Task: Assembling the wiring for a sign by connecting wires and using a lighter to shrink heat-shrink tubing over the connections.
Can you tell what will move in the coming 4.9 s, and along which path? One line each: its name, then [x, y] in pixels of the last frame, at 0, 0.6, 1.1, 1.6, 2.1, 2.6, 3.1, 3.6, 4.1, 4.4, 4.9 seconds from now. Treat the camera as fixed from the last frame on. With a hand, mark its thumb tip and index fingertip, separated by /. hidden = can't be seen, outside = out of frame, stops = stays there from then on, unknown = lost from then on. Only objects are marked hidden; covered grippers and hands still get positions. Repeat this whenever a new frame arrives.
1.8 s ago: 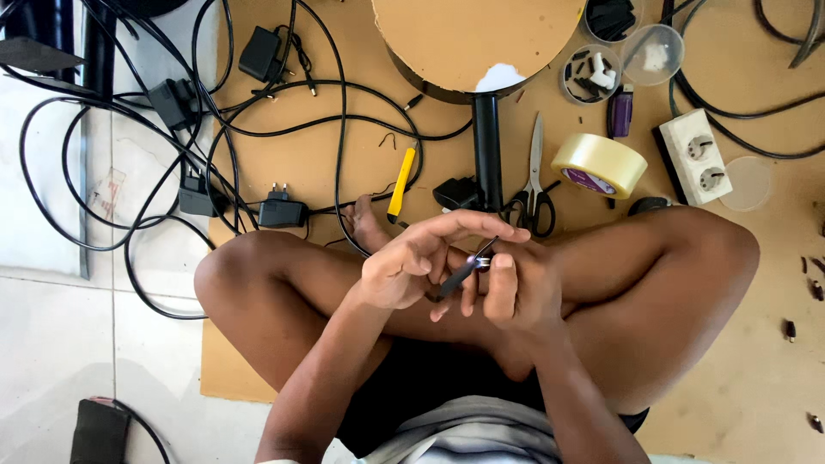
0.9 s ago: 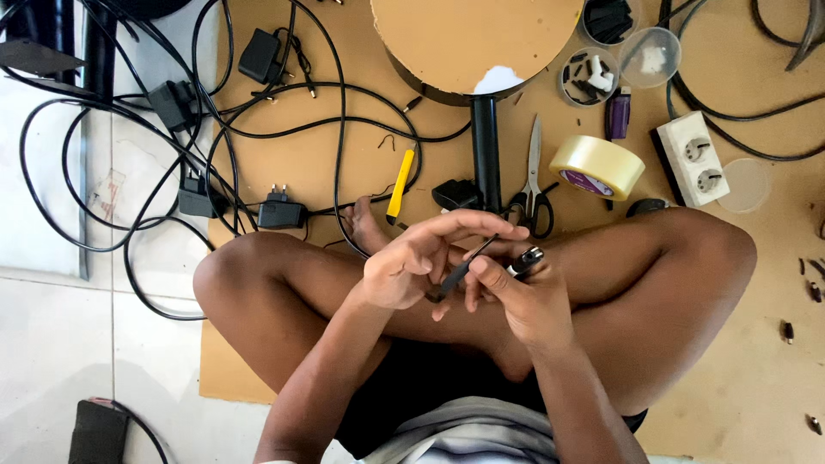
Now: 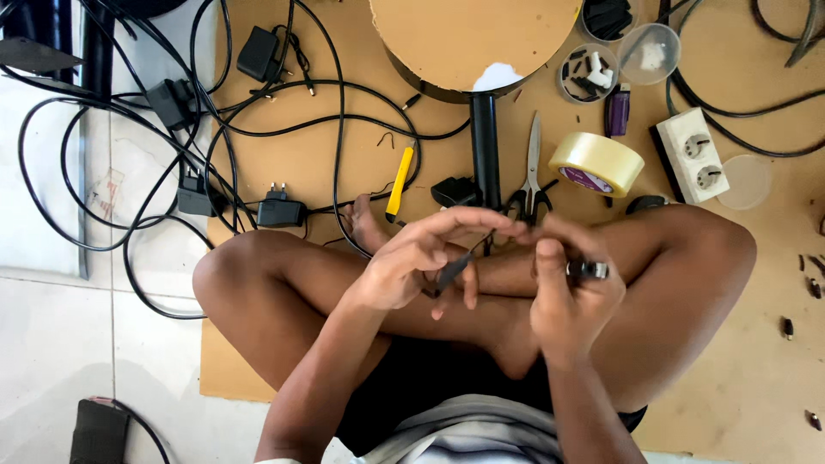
black lighter with metal top: [586, 271] [574, 261] [569, 269] [648, 224] [529, 262] [507, 258] [504, 257] [502, 255] [516, 248] [520, 246] [503, 252]
black cable with heat-shrink tubing: [454, 271] [457, 273] [469, 275] [510, 231] [515, 222] [521, 227] [517, 231] stops
left hand: [437, 266]/[507, 220] [468, 246]/[499, 248] [464, 233]/[502, 250] [477, 246]/[487, 254] [490, 241]/[489, 242] [490, 245]/[485, 247] stops
right hand: [547, 240]/[542, 233] [515, 251]/[512, 241] [511, 252]/[509, 249] [588, 208]/[599, 199] [533, 232]/[504, 277] [523, 234]/[497, 274] [519, 241]/[500, 234] [518, 240]/[492, 241] [521, 222]/[495, 236] [530, 217]/[509, 266] [513, 238]/[490, 265]

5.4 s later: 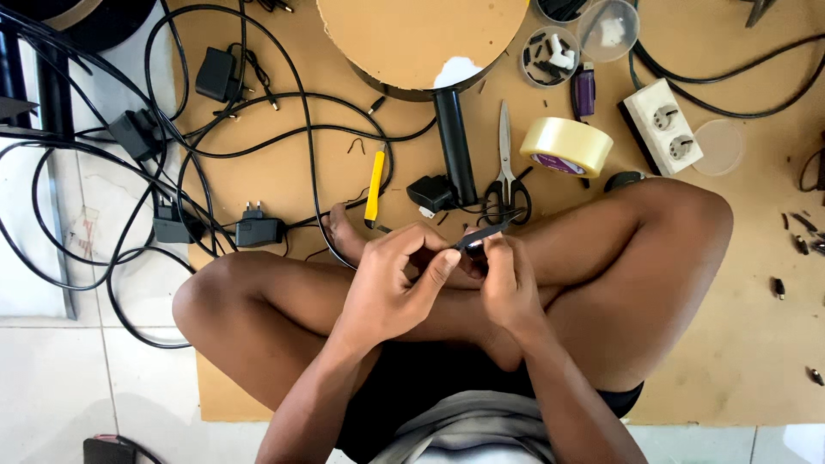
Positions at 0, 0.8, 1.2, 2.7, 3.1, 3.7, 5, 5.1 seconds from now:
black lighter with metal top: [476, 253] [529, 242] [533, 262] [517, 278] [502, 286] [515, 275] [466, 266] [464, 265]
black cable with heat-shrink tubing: [481, 235] [470, 228] [464, 234] [472, 258] [474, 262] [462, 255] [475, 255] [476, 257]
left hand: [451, 247]/[452, 258] [444, 242]/[443, 250] [437, 238]/[435, 245] [442, 257]/[448, 252] [446, 262]/[450, 254] [451, 260]/[451, 244] [442, 256]/[441, 255] [444, 255]/[444, 256]
right hand: [488, 237]/[466, 259] [541, 238]/[502, 243] [484, 236]/[494, 216] [470, 266]/[465, 241] [468, 264]/[461, 254] [476, 263]/[468, 246] [466, 233]/[447, 280] [477, 248]/[459, 252]

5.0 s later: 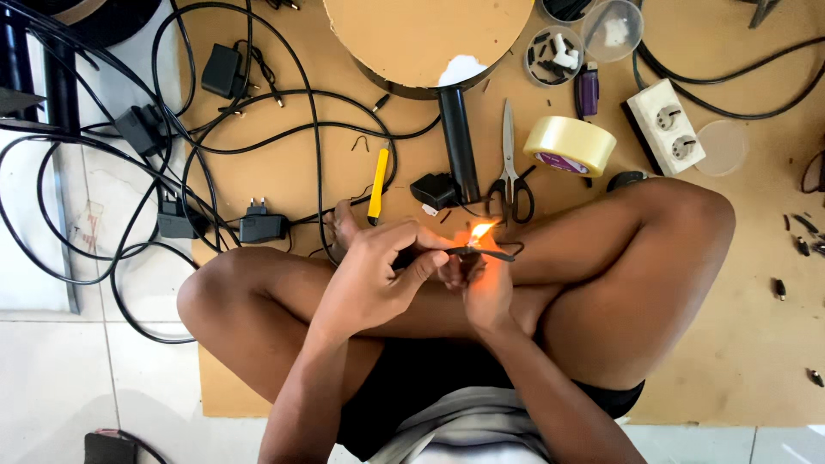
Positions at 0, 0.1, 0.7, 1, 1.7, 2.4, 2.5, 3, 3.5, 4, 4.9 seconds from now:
black lighter with metal top: [469, 264] [466, 264] [464, 262] [468, 259] [498, 289] [504, 270] [515, 273] [671, 234] [684, 216] [788, 172] hidden
black cable with heat-shrink tubing: [480, 251] [481, 253] [478, 251] [475, 246] [457, 236] [459, 255] [462, 250] [555, 212] [588, 187] [537, 108] [559, 64]
left hand: [446, 252]/[446, 252] [448, 252]/[449, 253] [445, 250]/[447, 248] [443, 246]/[447, 243] [431, 240]/[432, 232] [436, 263]/[442, 249] [434, 258]/[442, 247] [376, 255]/[367, 246] [338, 229]/[328, 219] [365, 209]/[348, 217] [400, 164]/[409, 177]
right hand: [469, 231]/[450, 277] [479, 247]/[462, 251] [484, 243]/[455, 262] [477, 242]/[452, 270] [470, 257]/[487, 237] [460, 270]/[477, 218] [473, 258]/[478, 226] [618, 216]/[632, 198] [634, 191]/[652, 176] [762, 200]/[789, 179] [690, 207]/[724, 208]

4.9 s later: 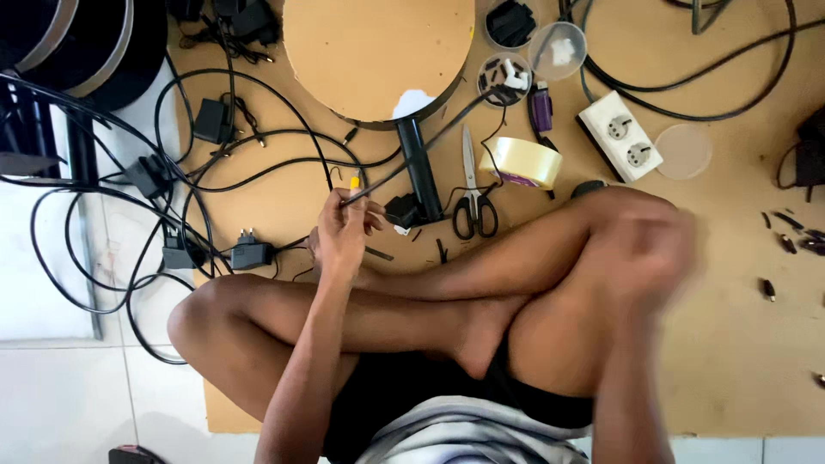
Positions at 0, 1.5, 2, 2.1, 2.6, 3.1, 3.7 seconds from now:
black cable with heat-shrink tubing: [492, 90] [474, 206] [484, 194] [483, 194] [484, 191] [485, 189] [486, 196]
black power adapter: [404, 210] [668, 121] [644, 126] [642, 127] [641, 126] [638, 127] [633, 127]
left hand: [358, 191]/[367, 203] [286, 210]/[287, 198] [301, 207]/[309, 190] [298, 207]/[308, 189] [298, 205]/[308, 191] [323, 203]/[325, 186] [323, 206]/[316, 195]
right hand: [634, 213]/[667, 212] [662, 134]/[684, 113] [642, 139]/[653, 115] [636, 142]/[652, 115] [635, 140]/[650, 119] [628, 140]/[651, 115] [635, 137]/[646, 111]

